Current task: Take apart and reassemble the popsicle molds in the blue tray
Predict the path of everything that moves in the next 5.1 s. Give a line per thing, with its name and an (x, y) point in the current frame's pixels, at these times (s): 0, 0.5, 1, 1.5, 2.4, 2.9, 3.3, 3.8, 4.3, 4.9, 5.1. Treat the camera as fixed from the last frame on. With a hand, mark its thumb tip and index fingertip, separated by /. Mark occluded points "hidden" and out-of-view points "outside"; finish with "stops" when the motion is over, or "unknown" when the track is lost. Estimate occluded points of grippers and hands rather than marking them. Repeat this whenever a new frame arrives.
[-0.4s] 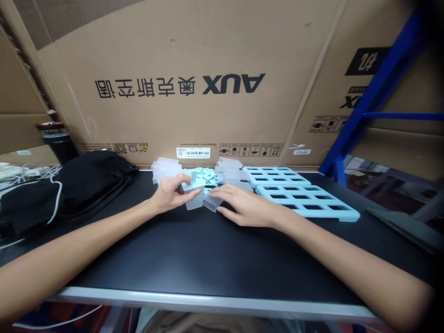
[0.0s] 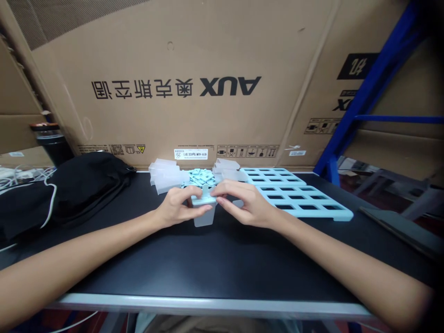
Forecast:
clear popsicle mold with blue lid and stick: (204, 207) (205, 207) (204, 210) (207, 200) (207, 192) (257, 150) (253, 159) stops
clear plastic mold cup: hidden hidden hidden hidden hidden (208, 198) (205, 199) (205, 199) (207, 201) (184, 189) (184, 186)
left hand: (210, 209)/(200, 201) (213, 210)/(200, 201) (213, 211)/(201, 201) (210, 204)/(202, 191) (208, 214)/(205, 175) (210, 209)/(204, 202) (206, 210)/(202, 203) (206, 210)/(203, 203) (206, 210)/(207, 196) (192, 194)/(189, 181) (194, 196)/(186, 177)
right hand: (222, 203)/(212, 200) (215, 201)/(211, 195) (216, 204)/(216, 205) (215, 197)/(209, 192) (205, 202)/(205, 176) (252, 148)/(262, 140) (246, 159)/(256, 150) (243, 167)/(255, 157) unknown

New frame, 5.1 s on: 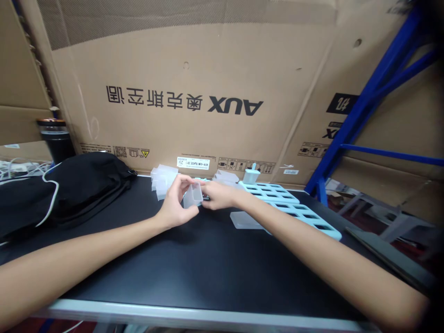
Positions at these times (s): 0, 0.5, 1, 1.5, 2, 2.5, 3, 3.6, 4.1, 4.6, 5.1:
clear plastic mold cup: (193, 195) (203, 213) (202, 208) (199, 238) (200, 239) (209, 219) (213, 216) (215, 213) (253, 175) (267, 179) (263, 179)
blue slotted mold lid: hidden hidden (206, 205) (205, 238) (205, 238) (212, 209) (215, 204) (216, 204) (262, 168) (270, 172) (265, 172)
blue popsicle stick: hidden hidden hidden hidden hidden hidden (227, 182) (217, 201) (269, 166) (274, 167) (269, 167)
left hand: (200, 205)/(194, 186) (206, 225)/(212, 201) (212, 225)/(209, 190) (205, 242)/(215, 233) (203, 245)/(214, 241) (212, 222)/(219, 202) (214, 217)/(203, 204) (215, 221)/(193, 207) (211, 217)/(208, 218) (210, 220)/(210, 221) (210, 221)/(210, 222)
right hand: (205, 203)/(200, 202) (215, 211)/(216, 211) (205, 204)/(207, 215) (216, 193)/(214, 197) (203, 201)/(198, 200) (210, 209)/(209, 211) (228, 173)/(226, 178) (215, 212)/(212, 209) (262, 176)/(257, 173) (273, 174)/(270, 174) (269, 178)/(266, 175)

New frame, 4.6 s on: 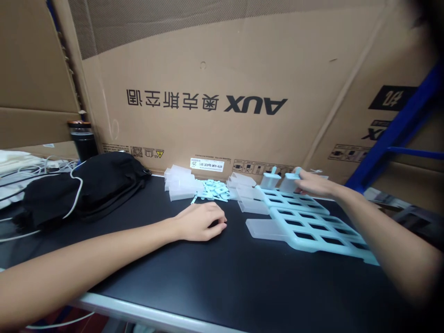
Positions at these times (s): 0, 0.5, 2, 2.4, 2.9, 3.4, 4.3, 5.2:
blue popsicle stick: (297, 171) (290, 171) stops
clear plastic mold cup: hidden hidden hidden hidden (179, 186) (215, 212) (211, 223) (208, 214)
clear plastic mold cup: (253, 206) (253, 206) (253, 206) (253, 206) (254, 206) (262, 197) (242, 215) (242, 215)
left hand: (223, 226)/(223, 227) (224, 227)/(223, 228) (221, 228)/(223, 224) (199, 199)/(202, 186) (190, 189)/(193, 188) (214, 215)/(223, 219) (206, 228)/(216, 228) (214, 226)/(222, 207)
right hand: (295, 180)/(292, 179) (290, 184)/(287, 180) (293, 190)/(292, 181) (273, 186)/(279, 183) (257, 213)/(252, 201) (262, 204)/(261, 189) (228, 193)/(223, 187) (227, 183)/(231, 183)

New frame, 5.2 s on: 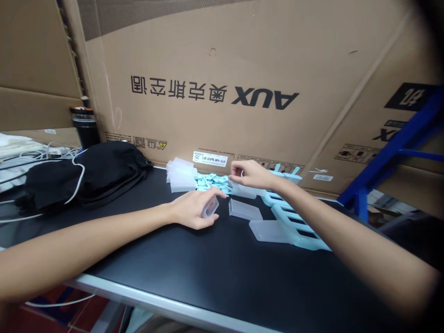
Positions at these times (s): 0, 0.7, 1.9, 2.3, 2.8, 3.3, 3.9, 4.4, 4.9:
clear plastic mold cup: (210, 207) (210, 200) (200, 205) (192, 193) (204, 200) (210, 201) (211, 204) (213, 206) (221, 207)
blue slotted mold lid: hidden (219, 172) (204, 204) (195, 183) (205, 189) (213, 193) (214, 196) (218, 201) (223, 195)
blue popsicle stick: hidden hidden hidden hidden hidden (223, 170) (212, 175) (217, 192) (224, 189)
left hand: (215, 219)/(224, 201) (217, 203)/(216, 186) (207, 207)/(215, 202) (199, 181)/(203, 184) (215, 212)/(211, 191) (221, 224)/(214, 203) (218, 230)/(212, 204) (220, 229)/(217, 206) (220, 213)/(215, 209)
right hand: (231, 178)/(235, 178) (221, 174)/(216, 174) (223, 185)/(219, 180) (217, 191)/(211, 189) (215, 185)/(214, 183) (206, 158)/(223, 162) (203, 173)/(207, 167) (218, 202)/(216, 193) (228, 201)/(225, 188)

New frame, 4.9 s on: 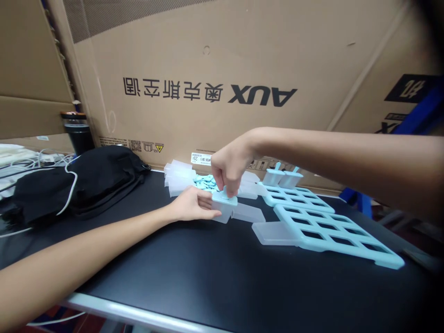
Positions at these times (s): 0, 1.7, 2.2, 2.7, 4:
clear plastic mold cup: (223, 211) hidden (311, 184) stops
blue slotted mold lid: (224, 198) hidden (315, 176) stops
blue popsicle stick: (225, 191) hidden (319, 171) stops
left hand: (222, 217)/(216, 213) (222, 210)/(223, 212) (221, 211)/(223, 212) (220, 215)/(223, 217) (218, 218)/(222, 221)

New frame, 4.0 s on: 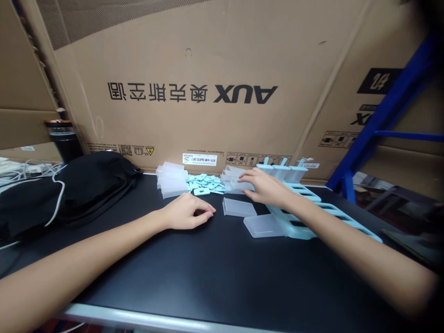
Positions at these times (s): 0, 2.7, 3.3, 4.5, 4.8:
clear plastic mold cup: (239, 208) (239, 208) (239, 208) (239, 208) (221, 201)
blue slotted mold lid: (201, 191) (201, 191) (196, 191) (206, 209) hidden
left hand: (210, 215)/(215, 219) outside/(289, 319) (202, 206)/(202, 192) (217, 219)/(220, 196) (230, 220)/(226, 183)
right hand: (244, 189)/(239, 185) (249, 197)/(246, 190) (242, 185)/(232, 175) (240, 189)/(243, 185) (223, 218)/(211, 190)

